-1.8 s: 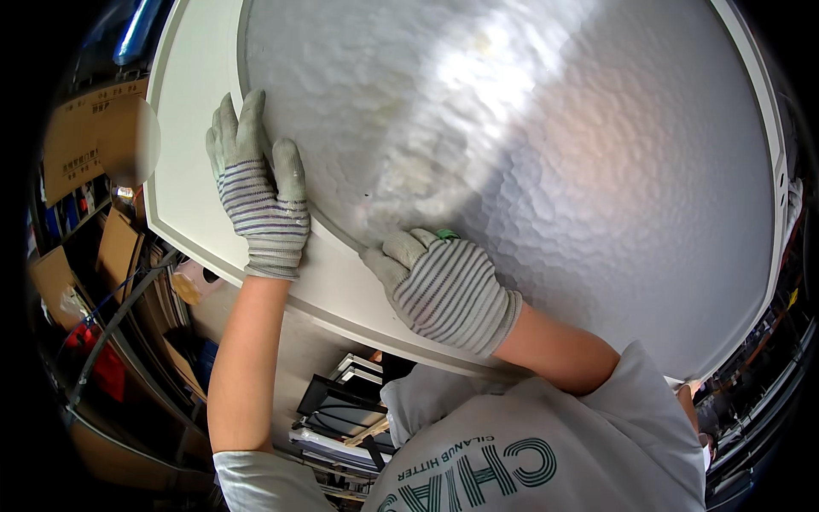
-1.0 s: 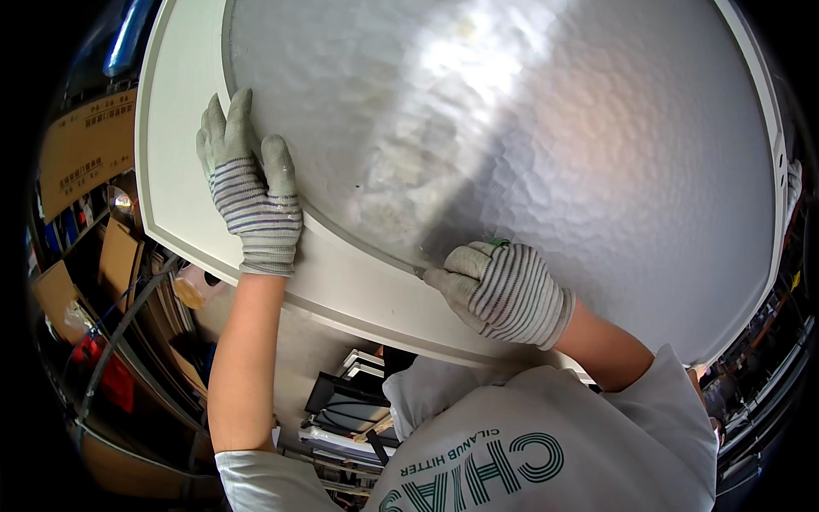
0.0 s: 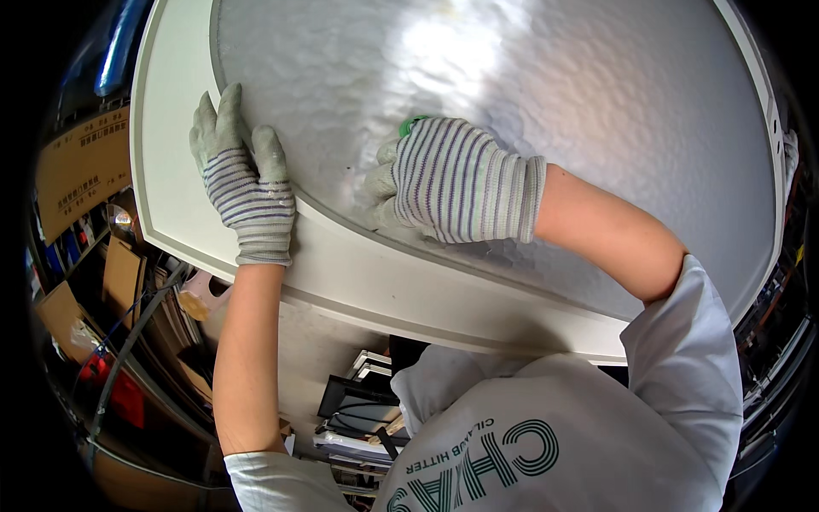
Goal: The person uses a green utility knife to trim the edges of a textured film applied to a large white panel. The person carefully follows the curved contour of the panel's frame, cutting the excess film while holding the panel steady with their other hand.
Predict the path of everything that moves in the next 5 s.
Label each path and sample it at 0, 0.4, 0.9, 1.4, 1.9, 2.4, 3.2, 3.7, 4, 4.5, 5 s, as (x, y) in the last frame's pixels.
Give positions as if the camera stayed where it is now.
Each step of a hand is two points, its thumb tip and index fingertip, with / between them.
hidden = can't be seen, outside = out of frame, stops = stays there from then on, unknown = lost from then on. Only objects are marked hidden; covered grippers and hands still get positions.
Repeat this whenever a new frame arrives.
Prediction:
small utility knife blade: (381, 228) (415, 241) (412, 238) (593, 218) (654, 288) (648, 265) (651, 278) (649, 275) (660, 273) stops
left hand: (269, 120)/(240, 84) (267, 122)/(239, 85) (266, 121)/(240, 85) (258, 121)/(234, 84) (234, 118)/(216, 88) (240, 109)/(221, 78) (250, 127)/(232, 88) (251, 130)/(219, 91) (261, 115)/(224, 74) (255, 120)/(222, 82) (262, 114)/(226, 76)
right hand: (409, 213)/(397, 204) (434, 217)/(428, 202) (425, 218)/(419, 213) (601, 230)/(591, 213) (661, 293)/(644, 296) (654, 272)/(639, 273) (654, 281)/(643, 282) (652, 281)/(643, 278) (665, 278)/(650, 280) stops

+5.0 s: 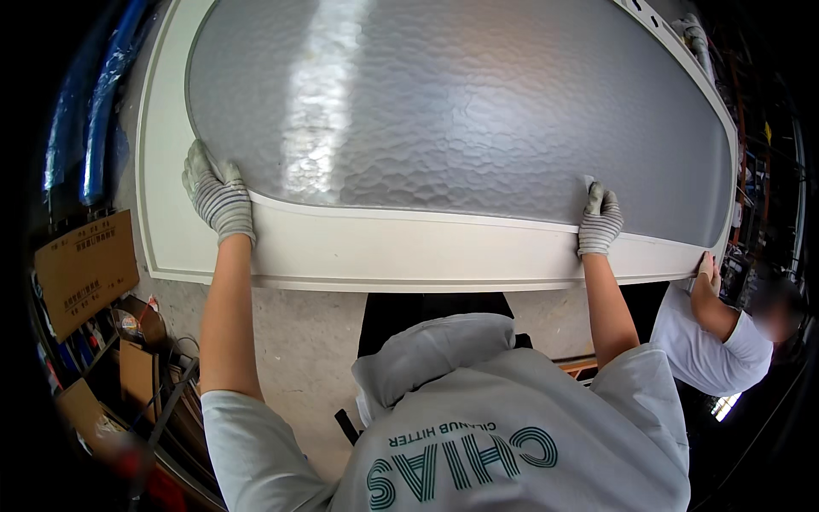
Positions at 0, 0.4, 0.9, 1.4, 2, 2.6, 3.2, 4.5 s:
small utility knife blade: (590, 182) (579, 162) (299, 189) (313, 200) (313, 202) (315, 199) (310, 194) (309, 196)
right hand: (596, 182)/(589, 198) (578, 162)/(579, 178) (308, 183)/(303, 179) (334, 187)/(309, 189) (331, 187)/(310, 189) (336, 191)/(319, 189) (333, 188)/(314, 187) (320, 184)/(301, 190)

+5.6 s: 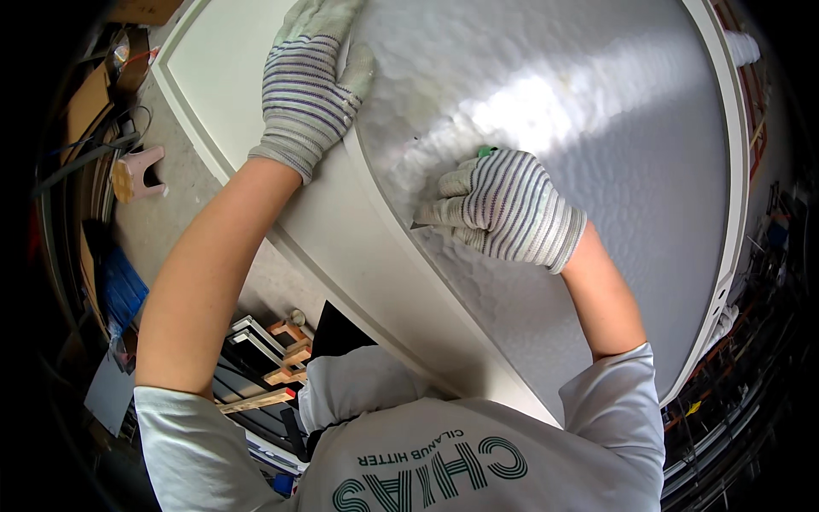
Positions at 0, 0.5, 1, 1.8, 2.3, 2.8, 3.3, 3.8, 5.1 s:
small utility knife blade: (421, 224) (409, 206) (416, 214) (423, 234) (555, 285) (541, 254) (555, 232) (537, 243) (419, 221)
right hand: (446, 221)/(420, 207) (440, 219)/(421, 200) (443, 219)/(421, 207) (451, 237)/(436, 226) (547, 294)/(553, 283) (544, 267)/(544, 270) (555, 249)/(549, 255) (536, 262)/(533, 258) (432, 221)/(418, 202)

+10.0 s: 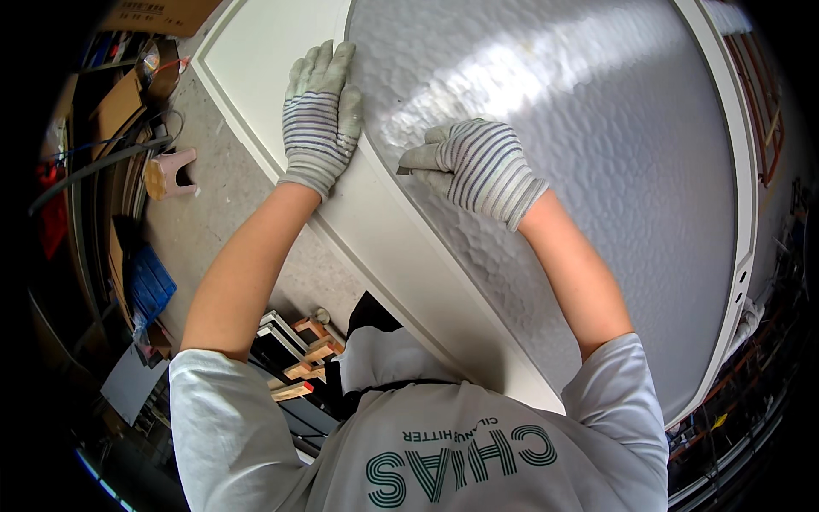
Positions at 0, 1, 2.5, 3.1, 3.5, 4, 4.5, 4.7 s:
small utility knife blade: (403, 170) (400, 166) (411, 186) (408, 182) (409, 180) (410, 174) (422, 194) (404, 181)
right hand: (422, 176)/(405, 160) (423, 172)/(407, 160) (424, 193)/(419, 174) (418, 194)/(422, 180) (427, 186)/(425, 186) (419, 188)/(418, 172) (431, 189)/(416, 179) (426, 184)/(415, 176)

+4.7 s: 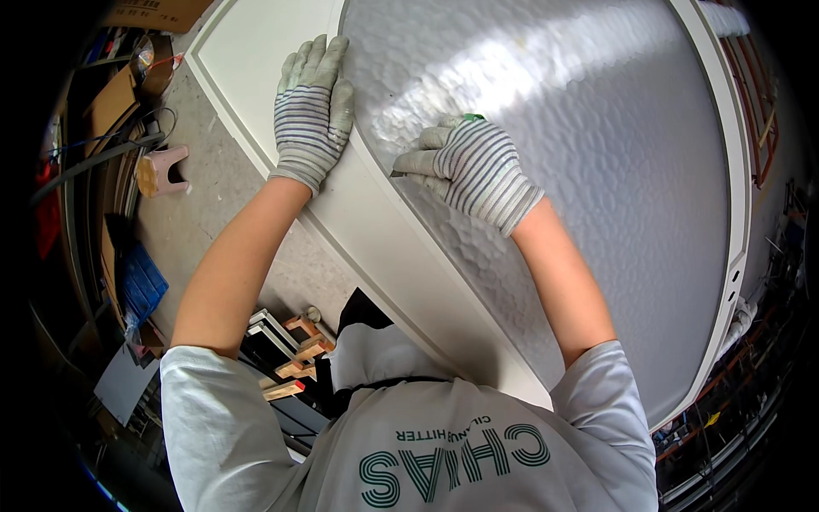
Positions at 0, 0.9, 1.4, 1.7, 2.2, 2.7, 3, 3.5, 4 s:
small utility knife blade: (398, 173) (409, 177) (408, 178) (406, 172) (409, 179) (411, 184) (405, 177) (427, 206) (416, 193)
right hand: (420, 176)/(409, 168) (422, 178)/(409, 165) (428, 183)/(410, 167) (425, 181)/(410, 165) (428, 185)/(411, 166) (429, 184)/(416, 169) (428, 180)/(413, 164) (441, 195)/(419, 184) (436, 193)/(417, 179)

